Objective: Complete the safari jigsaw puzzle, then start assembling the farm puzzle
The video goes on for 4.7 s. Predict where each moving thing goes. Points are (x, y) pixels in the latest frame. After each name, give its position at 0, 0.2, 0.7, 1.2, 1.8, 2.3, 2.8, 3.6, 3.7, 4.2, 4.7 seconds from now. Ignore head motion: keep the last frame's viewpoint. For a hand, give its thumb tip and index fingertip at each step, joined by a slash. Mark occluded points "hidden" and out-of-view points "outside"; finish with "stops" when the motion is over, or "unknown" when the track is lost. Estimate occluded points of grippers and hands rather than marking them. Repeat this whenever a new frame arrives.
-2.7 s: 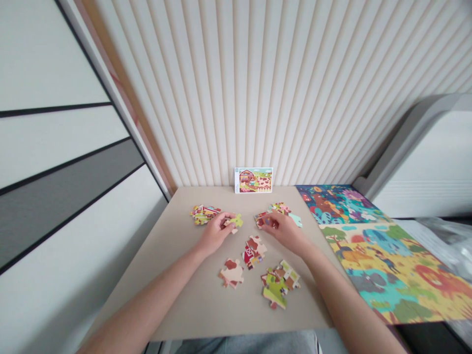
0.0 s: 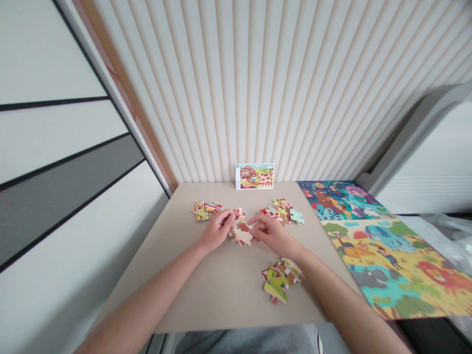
pink pig puzzle piece: (242, 233) (244, 227) (238, 218) (240, 221) hidden hidden hidden hidden hidden hidden hidden
green grass puzzle piece: (275, 285) (275, 285) (275, 285) (275, 285) (273, 285) (256, 239) (244, 231) hidden hidden hidden hidden
white fence puzzle piece: (291, 270) (291, 270) (282, 263) (272, 248) (242, 227) (245, 231) hidden hidden hidden hidden hidden
cow spots puzzle piece: hidden hidden hidden hidden hidden (273, 277) (269, 276) (237, 217) (236, 217) (233, 211) (215, 207)
cow puzzle piece with yellow tab: hidden hidden hidden hidden hidden hidden hidden (264, 262) (264, 264) (263, 219) hidden
heap of loose farm puzzle pieces: (282, 211) (282, 211) (282, 211) (282, 211) (282, 211) (282, 211) (282, 211) (282, 211) (282, 211) (280, 214) (267, 223)
left hand: (236, 217)/(240, 218) (241, 223)/(242, 218) (236, 216)/(239, 213) (240, 222)/(244, 219) (242, 226)/(246, 219) (243, 228)/(248, 222) (243, 226)/(246, 222) (239, 223)/(238, 208) (238, 223)/(238, 205) (230, 218)/(233, 203) (211, 204)/(211, 198)
right hand: (250, 231)/(249, 226) (253, 228)/(256, 221) (272, 260)/(272, 253) (266, 248)/(267, 242) (278, 286)/(266, 264) (257, 240)/(263, 235) (278, 284)/(268, 264) (270, 268)/(264, 248) (274, 273)/(268, 254) (271, 217)/(272, 209) (259, 224)/(259, 207)

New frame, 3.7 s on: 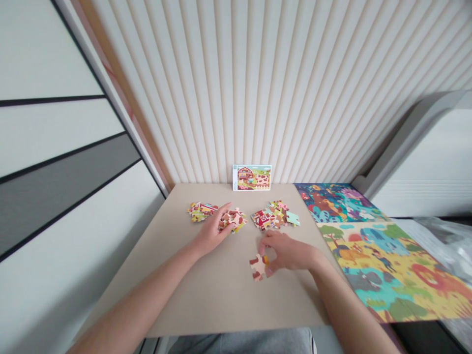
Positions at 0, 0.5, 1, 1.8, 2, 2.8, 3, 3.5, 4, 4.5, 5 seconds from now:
cow spots puzzle piece: (232, 218) (229, 212) (211, 208) hidden hidden hidden hidden hidden hidden hidden hidden
cow puzzle piece with yellow tab: (259, 265) (259, 220) hidden hidden hidden hidden hidden hidden hidden hidden hidden
heap of loose farm puzzle pieces: (277, 214) (274, 216) (261, 222) (252, 227) (252, 226) (249, 224) (251, 225) (254, 228) (254, 230) (253, 229) (251, 225)
left hand: (234, 224)/(234, 206) (226, 219)/(229, 204) (207, 205)/(208, 199) (239, 233)/(245, 223) (244, 244)/(248, 218) (240, 242)/(245, 218) (238, 242)/(245, 220) (240, 240)/(248, 219) (241, 237)/(246, 219) (244, 227)/(248, 214) (243, 228)/(245, 212)
right hand: (269, 275)/(263, 256) (267, 219)/(268, 211) (255, 225)/(255, 209) (262, 219)/(258, 209) (265, 213)/(261, 208) (260, 225)/(255, 221) (267, 221)/(258, 217) (266, 218)/(258, 218) (266, 219)/(258, 217) (263, 217)/(257, 216) (257, 228)/(256, 222)

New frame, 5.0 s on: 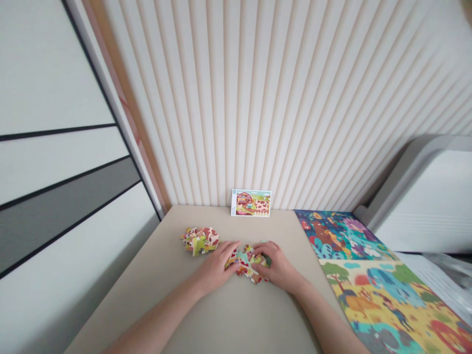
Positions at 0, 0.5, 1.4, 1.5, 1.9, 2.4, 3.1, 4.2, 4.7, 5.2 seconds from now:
striped barn roof puzzle piece: hidden hidden hidden hidden (244, 281) (237, 303) (237, 303) (237, 296) (250, 312) (250, 312)
heap of loose farm puzzle pieces: (248, 263) (252, 264) (253, 267) (253, 267) (257, 260) (257, 264) (253, 270) (253, 266) (253, 269) (252, 270)
left hand: (238, 263)/(242, 244) (245, 300)/(252, 258) (243, 290)/(256, 263) (244, 290)/(254, 258) (242, 293)/(253, 275) (243, 296)/(259, 272) (244, 288)/(253, 268) (243, 278)/(248, 260) (243, 277)/(249, 263) (243, 276)/(251, 264)
right hand: (254, 265)/(253, 256) (263, 258)/(261, 239) (262, 270)/(258, 252) (263, 269)/(259, 248) (270, 250)/(265, 240) (265, 262)/(263, 246) (263, 273)/(260, 249) (261, 268)/(260, 245) (260, 275)/(252, 253) (270, 261)/(262, 242)

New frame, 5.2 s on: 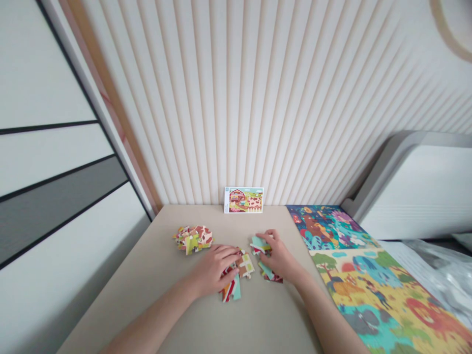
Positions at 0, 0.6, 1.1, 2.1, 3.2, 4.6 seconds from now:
pale sky puzzle piece with red tabs: (258, 243) (260, 235) (258, 234) (267, 227) stops
sky and cloud puzzle piece: hidden (253, 245) (242, 252) (257, 249) stops
heap of loose farm puzzle pieces: (246, 265) (242, 273) (242, 273) (242, 273) (238, 272) (234, 267)
left hand: (237, 271)/(244, 259) (237, 257)/(241, 245) (235, 251)/(236, 245) (215, 243)/(220, 236) (229, 305)/(233, 271) (230, 266)/(228, 252)
right hand: (263, 255)/(255, 237) (258, 246)/(260, 231) (259, 243)/(259, 229) (272, 229)/(275, 229) (251, 256)/(250, 251) (244, 262)/(241, 258)

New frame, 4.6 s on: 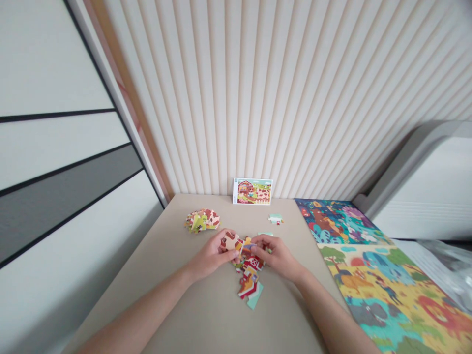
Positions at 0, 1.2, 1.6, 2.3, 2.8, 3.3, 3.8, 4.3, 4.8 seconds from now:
red barn door puzzle piece: (253, 263) (253, 263) (253, 263) (253, 263) hidden hidden hidden (264, 253) (266, 245)
striped barn roof puzzle piece: (251, 291) (249, 290) (256, 279) (254, 241) (255, 260) (271, 255) (274, 282) stops
heap of loose farm puzzle pieces: (243, 253) (246, 256) (245, 256) (244, 263) (243, 266) (243, 263) (240, 266) (239, 267) (235, 268)
left hand: (239, 252)/(237, 239) (234, 258)/(244, 251) (235, 259)/(245, 248) (235, 254)/(242, 241) (241, 266)/(248, 247) (236, 274)/(237, 271) (236, 292)/(243, 268) (235, 275)/(240, 267) (227, 272)/(233, 259)
right hand: (253, 249)/(249, 245) (255, 306)/(250, 283) (265, 286)/(263, 272) (260, 241)/(262, 242) (256, 249)/(255, 237) (268, 236)/(268, 243) (268, 271)/(263, 271) (269, 260)/(268, 251) (270, 245)/(270, 243)

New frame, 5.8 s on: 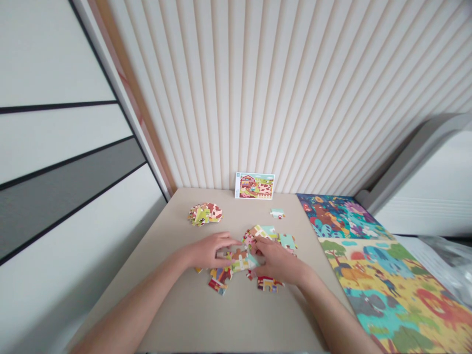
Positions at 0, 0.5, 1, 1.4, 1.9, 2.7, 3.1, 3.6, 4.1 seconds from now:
sky and rooftop puzzle piece: (252, 262) (252, 265) (250, 270) (250, 242) (243, 221) (236, 213) stops
stack of farm puzzle pieces: (206, 213) (206, 213) (206, 213) (206, 213) (206, 213) (202, 212) (210, 214) (204, 203) (201, 206)
left hand: (233, 264)/(243, 246) (233, 270)/(243, 261) (238, 276)/(244, 256) (240, 250)/(247, 232) (240, 228)/(239, 217) (231, 217)/(232, 209) (217, 221)/(220, 209) (211, 209)/(213, 198) (241, 246)/(247, 237)
right hand: (253, 279)/(255, 259) (261, 270)/(255, 261) (257, 277)/(254, 264) (254, 244)/(256, 240) (263, 233)/(261, 225) (253, 249)/(252, 233) (276, 230)/(278, 222) (280, 244)/(279, 230) (286, 246)/(286, 231)

